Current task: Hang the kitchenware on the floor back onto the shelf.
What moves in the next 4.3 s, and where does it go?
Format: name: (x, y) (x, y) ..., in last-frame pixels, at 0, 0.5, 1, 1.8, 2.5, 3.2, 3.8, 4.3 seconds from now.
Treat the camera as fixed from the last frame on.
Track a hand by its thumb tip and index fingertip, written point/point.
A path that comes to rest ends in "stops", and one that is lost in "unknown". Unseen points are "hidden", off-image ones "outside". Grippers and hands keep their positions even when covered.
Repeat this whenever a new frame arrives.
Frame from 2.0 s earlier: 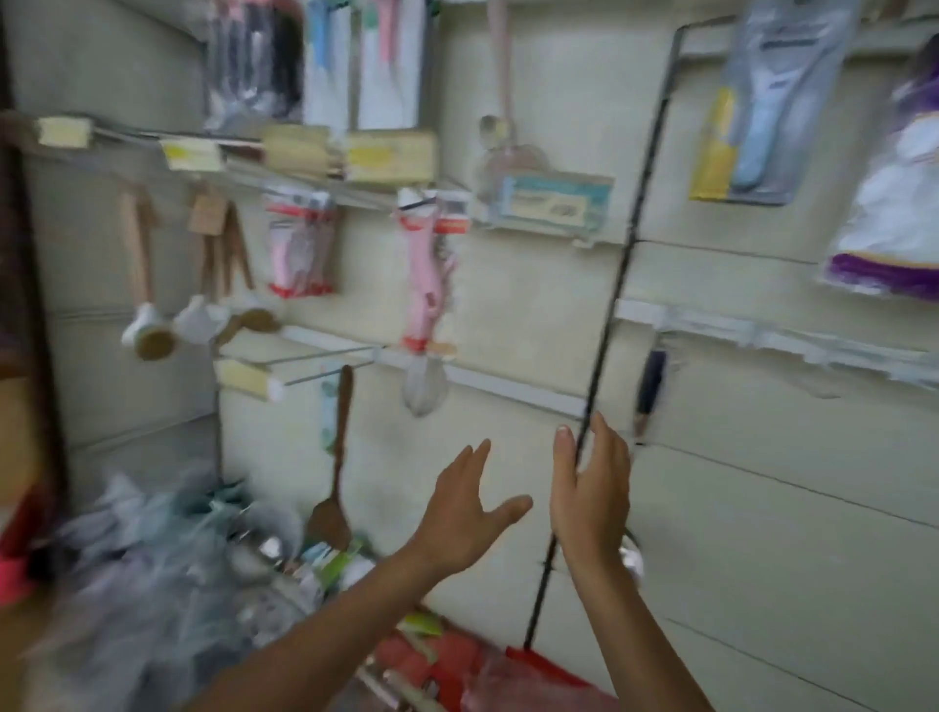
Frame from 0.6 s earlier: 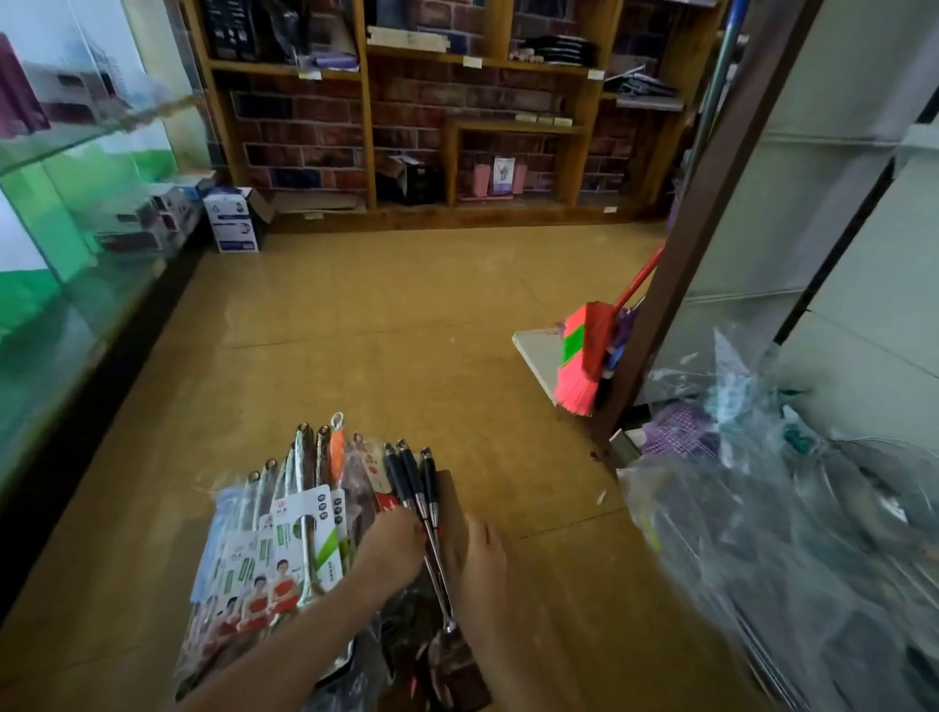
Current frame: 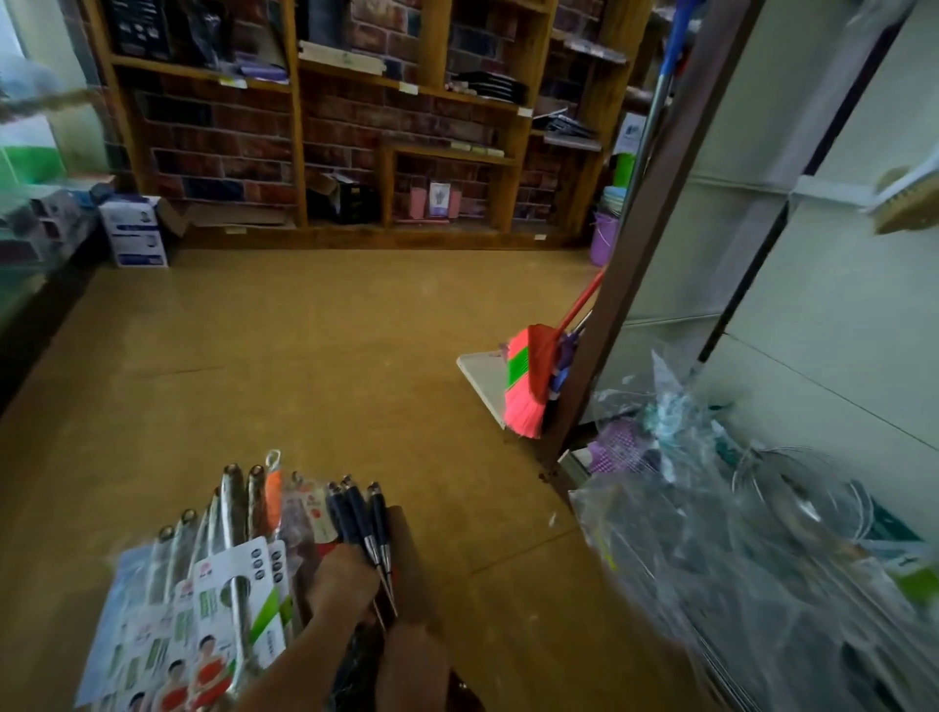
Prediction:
black-handled steel spatula with red tag: (384, 595) (386, 585) (562, 474) hidden hidden hidden hidden hidden
left hand: (359, 579)/(369, 587) (385, 543)/(374, 550) (562, 428)/(546, 408) unknown

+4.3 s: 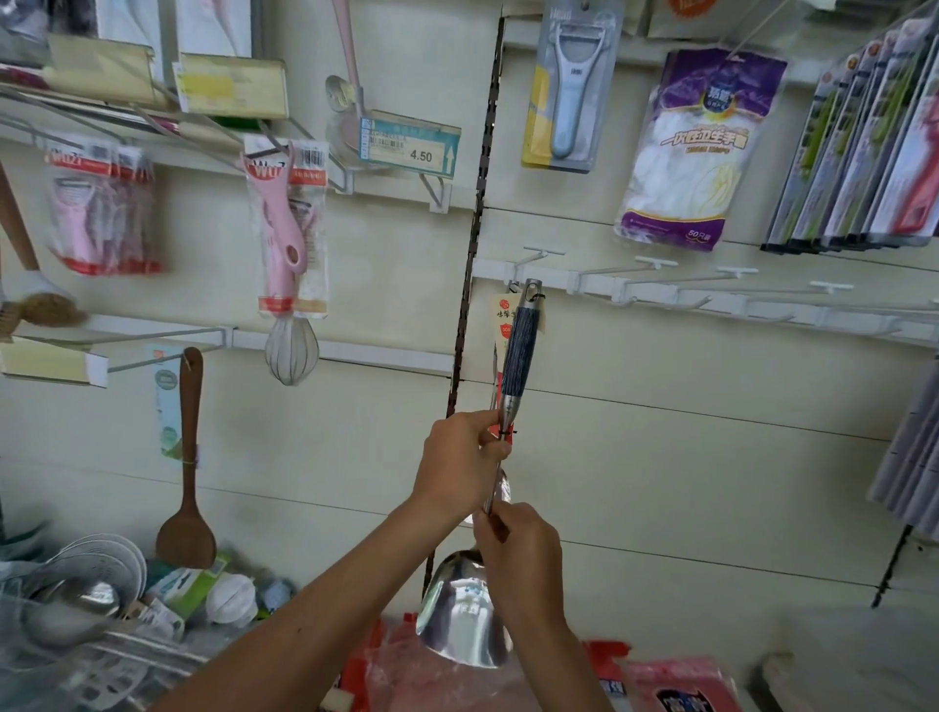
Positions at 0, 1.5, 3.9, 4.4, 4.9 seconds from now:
black-handled steel spatula with red tag: (494, 473) (493, 416) hidden hidden hidden
left hand: (496, 446)/(514, 427) (465, 410)/(444, 384) unknown
right hand: (480, 511)/(481, 533) (484, 443)/(487, 455) unknown

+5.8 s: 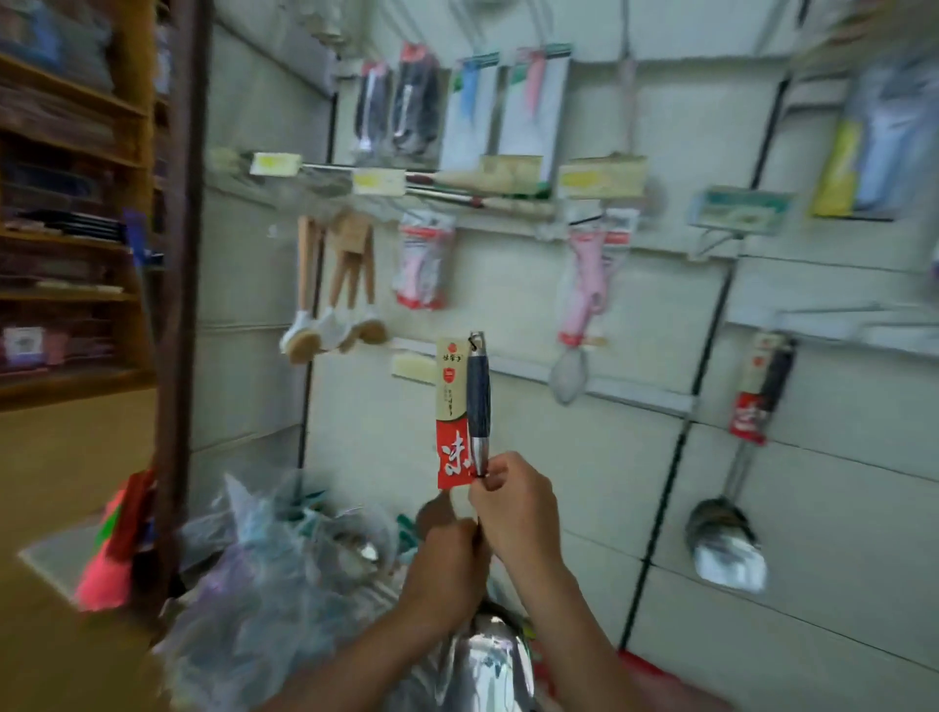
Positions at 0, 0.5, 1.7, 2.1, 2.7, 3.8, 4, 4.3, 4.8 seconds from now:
black-handled steel spatula with red tag: (481, 526) (735, 555) (790, 540) (796, 547) (795, 541) (751, 490) (741, 478) (737, 469) (748, 466)
left hand: (481, 539)/(484, 556) (756, 576)/(760, 601) (824, 560)/(826, 579) (829, 567)/(839, 587) (835, 561)/(840, 581) (775, 508)/(771, 522) (759, 497)/(756, 511) (758, 494)/(758, 503) (702, 514)/(666, 481)
right hand: (472, 476)/(480, 478) (753, 501)/(768, 490) (827, 488)/(837, 468) (831, 492)/(841, 471) (827, 485)/(837, 464) (788, 451)/(794, 438) (778, 443)/(784, 433) (770, 439)/(773, 433) (733, 471)/(748, 454)

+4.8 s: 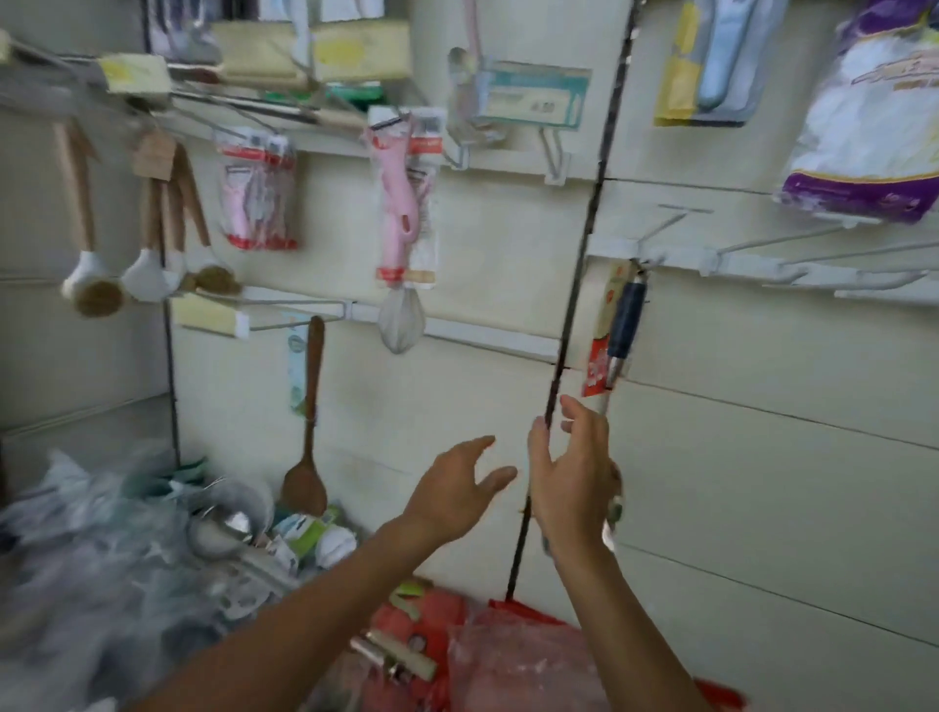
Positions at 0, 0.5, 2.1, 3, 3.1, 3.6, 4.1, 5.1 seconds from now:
black-handled steel spatula with red tag: hidden outside outside outside outside (495, 599) (644, 515) (623, 489)
left hand: (513, 468)/(490, 434) outside outside (11, 610)/(18, 627) (122, 588)/(125, 607) (502, 597)/(501, 623) (616, 539)/(625, 556) (599, 501)/(608, 521)
right hand: (539, 419)/(562, 399) outside/(70, 495) outside outside/(19, 469) (84, 474)/(109, 464) (497, 489)/(498, 488) (612, 428)/(615, 418) (602, 404)/(601, 405)

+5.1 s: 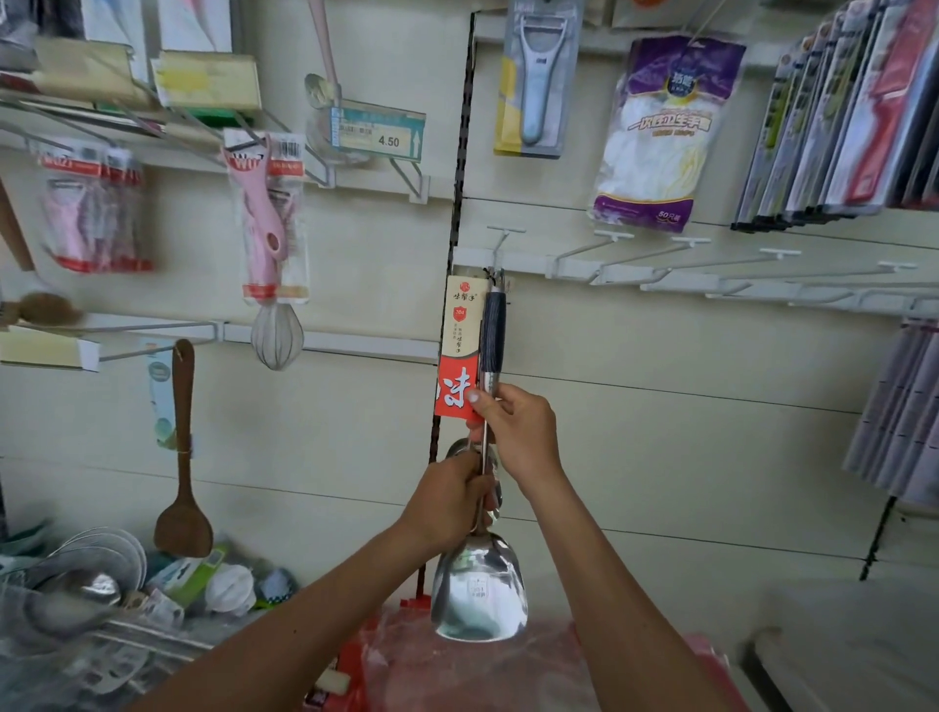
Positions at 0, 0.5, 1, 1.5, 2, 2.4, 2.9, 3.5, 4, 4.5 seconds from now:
black-handled steel spatula with red tag: (486, 454) (484, 427) (479, 405) stops
left hand: (478, 473)/(486, 487) (480, 447)/(485, 462) (476, 433)/(482, 445) (461, 445)/(448, 427) (0, 585)/outside outside unknown
right hand: (472, 389)/(473, 391) (472, 377)/(473, 381) (469, 370)/(472, 376) (482, 373)/(519, 360) (113, 495)/(161, 458) outside unknown

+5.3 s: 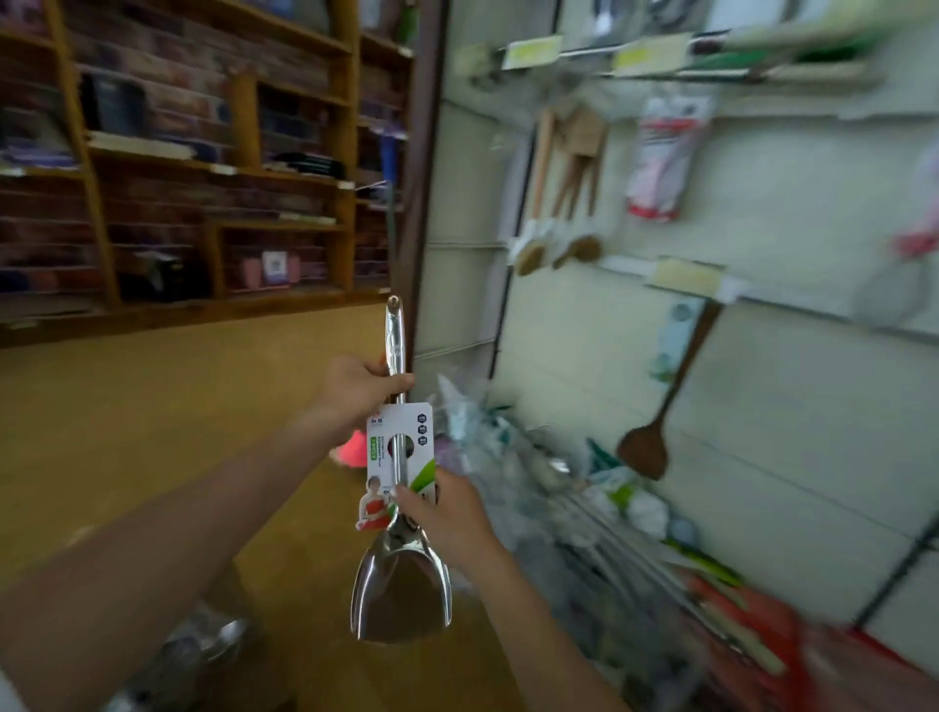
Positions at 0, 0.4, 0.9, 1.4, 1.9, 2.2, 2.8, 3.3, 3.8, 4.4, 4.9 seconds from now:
all-steel spatula with white card: (399, 470) (855, 480) outside outside outside outside outside outside outside hidden hidden
left hand: (417, 379)/(399, 393) outside/(893, 386) outside outside outside outside outside outside outside/(932, 354) (319, 475)/(292, 395) (52, 590)/(12, 566)
right hand: (397, 490)/(397, 495) (856, 511)/(872, 536) outside outside outside outside outside outside outside (477, 465)/(504, 421) (150, 569)/(194, 508)

